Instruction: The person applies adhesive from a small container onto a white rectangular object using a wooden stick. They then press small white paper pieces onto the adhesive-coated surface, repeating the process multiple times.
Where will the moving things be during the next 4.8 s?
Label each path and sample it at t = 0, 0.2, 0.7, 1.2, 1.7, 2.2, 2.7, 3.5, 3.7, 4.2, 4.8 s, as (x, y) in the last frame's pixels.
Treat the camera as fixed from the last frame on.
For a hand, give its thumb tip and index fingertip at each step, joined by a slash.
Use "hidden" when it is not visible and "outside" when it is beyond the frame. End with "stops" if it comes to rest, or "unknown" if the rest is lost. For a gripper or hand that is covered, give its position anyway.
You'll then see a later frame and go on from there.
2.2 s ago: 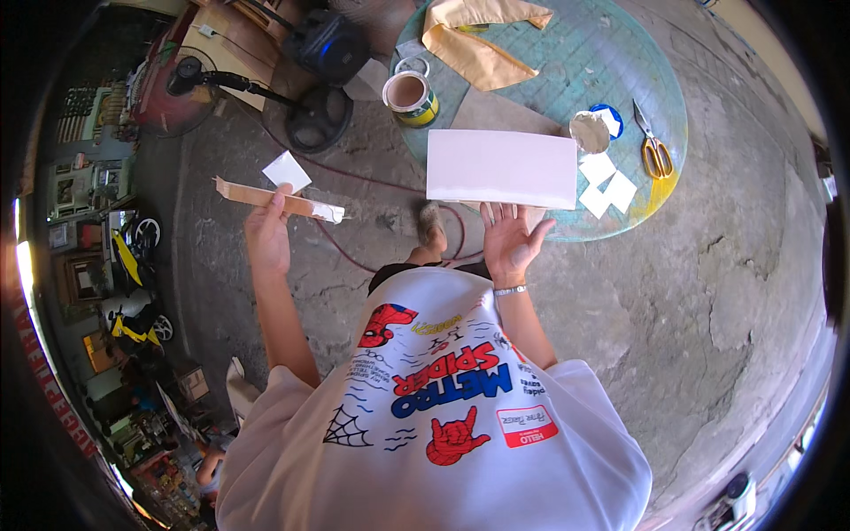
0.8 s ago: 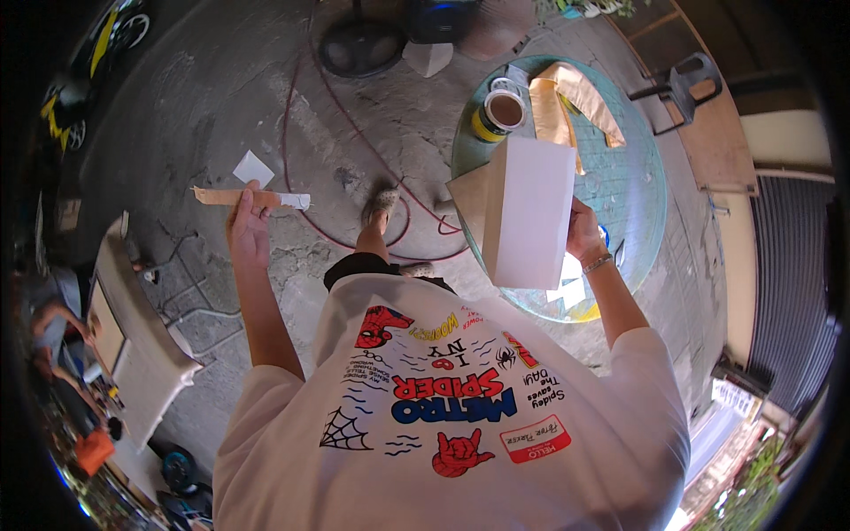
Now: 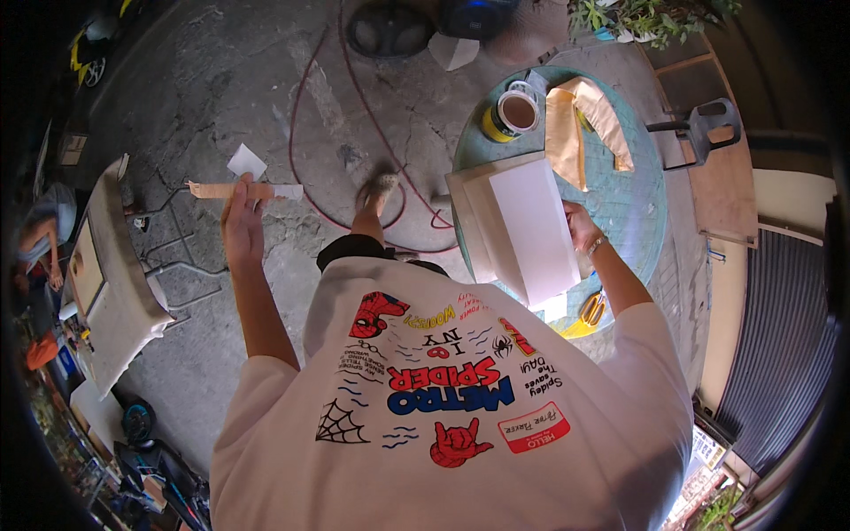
white rectangular box: (523, 228) (527, 233) (547, 221) (568, 239) (578, 258) (557, 237) (541, 238) (519, 235) stops
flat wooden stick: (246, 191) (245, 189) (249, 191) (251, 197) (254, 205) (256, 207) (261, 209) (325, 162) (376, 136) (511, 164) (563, 202)
small white spreader card: (247, 163) (247, 162) (250, 164) (251, 174) (251, 181) (254, 185) (262, 185) (337, 141) (408, 123) (543, 181) (474, 343)
left hand: (236, 190)/(245, 177) (235, 187)/(245, 174) (238, 186)/(248, 176) (237, 194)/(249, 185) (241, 195)/(252, 191) (245, 198)/(254, 194) (248, 201)/(260, 196) (311, 160)/(327, 155) (378, 141)/(394, 138) (515, 183)/(521, 187) (567, 198)/(562, 210)
right hand: (553, 204)/(537, 204) (559, 199)/(545, 199) (587, 190)/(572, 192) (638, 249)/(622, 241) (656, 278)/(637, 267) (638, 260)/(617, 252) (612, 255)/(595, 251) (590, 225)/(581, 227) (569, 212)/(560, 200) (543, 203)/(532, 186) (471, 354)/(480, 349)

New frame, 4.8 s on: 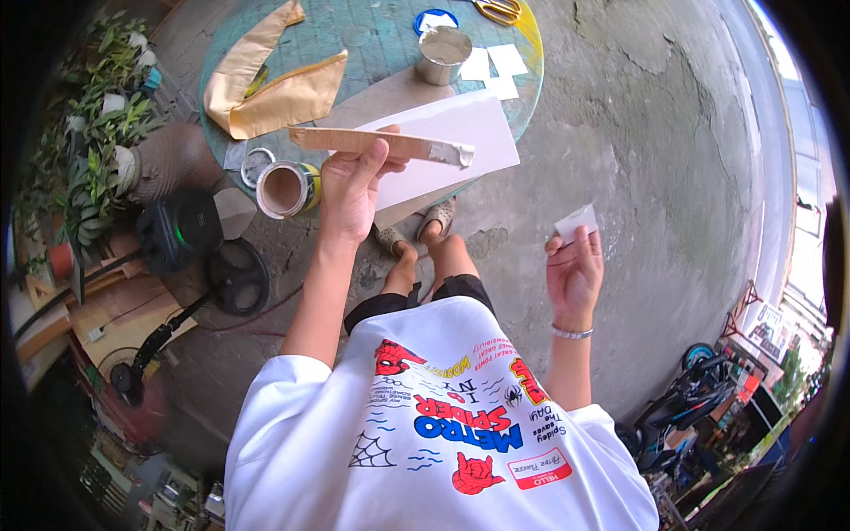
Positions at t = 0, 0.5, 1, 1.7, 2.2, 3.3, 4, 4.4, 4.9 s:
flat wooden stick: (382, 143) (415, 133) stops
small white spreader card: (575, 224) (539, 210) (513, 183) (507, 192) (527, 189) (512, 171) (509, 199) (480, 179) (507, 194)
left hand: (376, 146)/(393, 134) (407, 125)/(423, 131) (422, 129)/(432, 139) (423, 130)/(434, 139) (424, 133)/(434, 140) (420, 131)/(434, 136) stops
right hand: (587, 231)/(582, 216) (533, 221)/(534, 196) (513, 201)/(507, 174) (514, 207)/(506, 175) (530, 206)/(525, 174) (520, 201)/(514, 164) (514, 211)/(506, 177) (489, 209)/(482, 175) (513, 207)/(504, 175)

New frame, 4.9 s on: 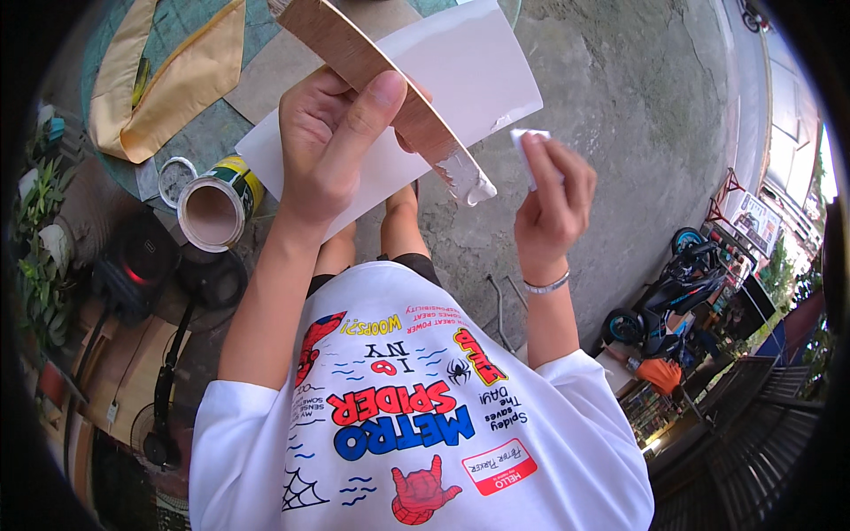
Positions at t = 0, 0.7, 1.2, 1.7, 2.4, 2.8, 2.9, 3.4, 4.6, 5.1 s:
flat wooden stick: (382, 85) (381, 88) (379, 90) (372, 102) (378, 108) (362, 115) (337, 153) (341, 142) (336, 151) (324, 152)
small white spreader card: (529, 151) (507, 137) (501, 123) (481, 141) (456, 194) (500, 161) (504, 124) (448, 187) (427, 182) (432, 167)
right hand: (536, 165)/(526, 128) (509, 171)/(493, 134) (509, 154)/(505, 120) (492, 178)/(473, 143) (456, 201)/(444, 172) (510, 174)/(499, 143) (516, 161)/(511, 124) (444, 205)/(435, 171) (428, 215)/(414, 189) (437, 194)/(434, 161)

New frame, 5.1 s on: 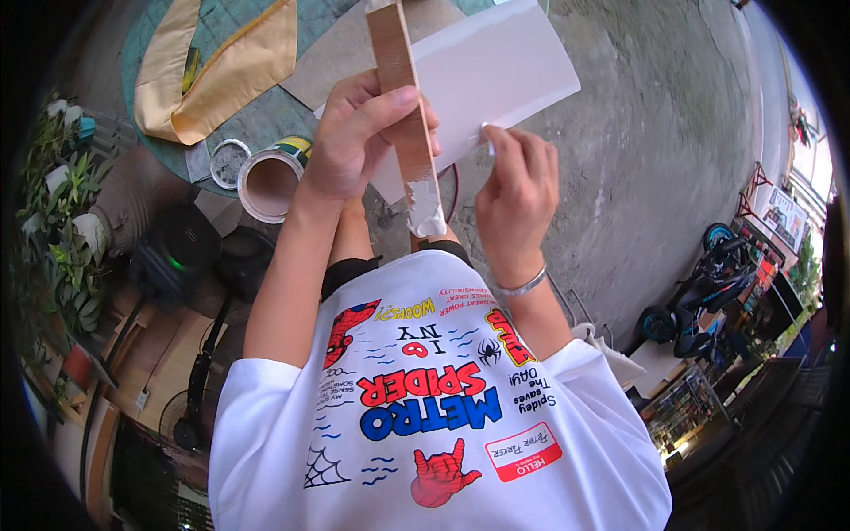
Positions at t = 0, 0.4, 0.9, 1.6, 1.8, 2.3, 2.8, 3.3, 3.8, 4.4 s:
flat wooden stick: (405, 114) (375, 108) (334, 114) (408, 143) (413, 132) (409, 133) (410, 131) (410, 125) (401, 131) (396, 132)
small white spreader card: (489, 139) (518, 213) (428, 222) (479, 170) (503, 141) (420, 200) (479, 185) (428, 187) (457, 186) (391, 222)
left hand: (397, 94)/(424, 107) (379, 88)/(402, 98) (345, 96)/(369, 108) (418, 138)/(432, 145) (429, 131)/(437, 134) (423, 139)/(421, 151) (425, 141)/(420, 154) (418, 139)/(414, 152) (410, 141)/(411, 154) (408, 142)/(406, 157)
right hand: (493, 164)/(492, 133) (498, 231)/(493, 196) (455, 248)/(423, 233) (489, 202)/(473, 170) (508, 173)/(500, 140) (435, 214)/(423, 191) (492, 194)/(478, 164) (441, 210)/(429, 183) (464, 208)/(447, 179) (400, 238)/(389, 212)

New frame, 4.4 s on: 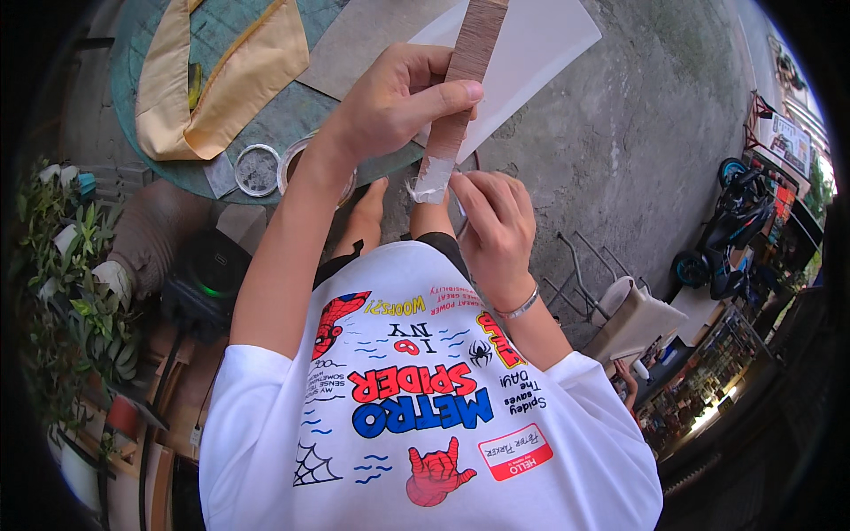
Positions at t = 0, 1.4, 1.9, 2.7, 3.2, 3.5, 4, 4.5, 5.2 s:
flat wooden stick: (462, 86) (457, 88) (453, 87) (452, 85) (451, 88) (450, 87) (440, 78) (216, 132) (685, 117)
small white spreader card: (457, 186) (503, 167) (449, 184) (459, 153) (469, 159) (501, 157) (436, 208) (611, 186) (716, 127)
left hand: (480, 93)/(474, 111) (474, 88)/(472, 105) (471, 88)/(471, 103) (464, 85)/(464, 100) (469, 89)/(468, 101) (465, 83)/(467, 97) (450, 82)/(456, 98) (189, 109)/(211, 96) (697, 125)/(675, 106)
right hand: (466, 202)/(455, 175) (501, 182)/(500, 150) (452, 213)/(442, 186) (467, 175)/(466, 145) (463, 204)/(456, 168) (501, 173)/(505, 140) (449, 226)/(434, 202) (615, 185)/(614, 168) (724, 121)/(713, 107)

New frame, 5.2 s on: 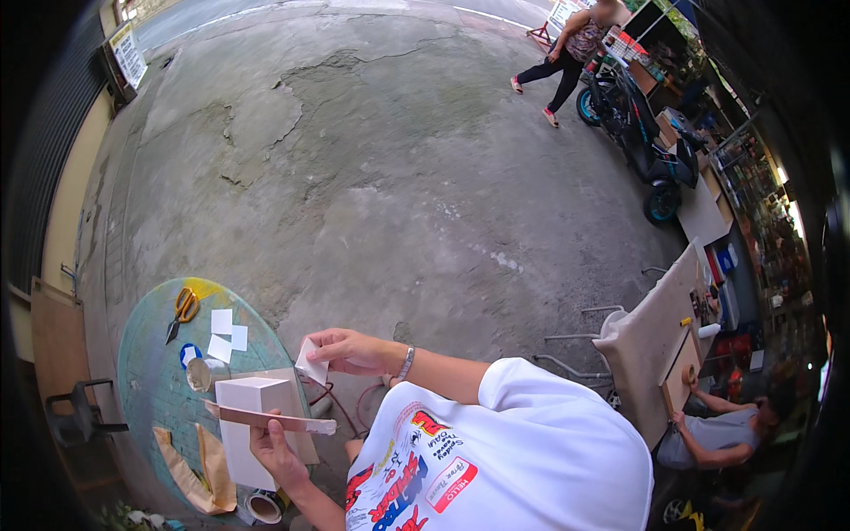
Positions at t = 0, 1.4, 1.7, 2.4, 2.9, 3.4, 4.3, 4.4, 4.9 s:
white rectangular box: (263, 425) (263, 425) (263, 425) (263, 425) (263, 425) (265, 430) (206, 429) (205, 432) (230, 429)
flat wooden stick: (271, 421) (301, 319) (292, 291) (243, 304) (221, 301) (221, 317) (249, 237) (249, 237) (270, 247)
small white spreader card: (313, 361) (328, 286) (319, 262) (270, 279) (246, 296) (239, 320) (278, 228) (279, 229) (299, 236)
left hand: (271, 422)/(273, 412) (302, 319)/(308, 310) (304, 323)/(311, 319) (241, 512)/(241, 502) (267, 487)/(242, 448) (271, 477)/(266, 456) (243, 470)/(242, 454) (238, 470)/(239, 458) (241, 450)/(245, 440)
right hand: (308, 353)/(297, 358) (322, 281)/(329, 286) (313, 255)/(322, 264) (258, 270)/(265, 275) (239, 296)/(244, 287) (225, 316)/(241, 310) (275, 223)/(279, 226) (275, 220)/(279, 226) (295, 227)/(299, 233)

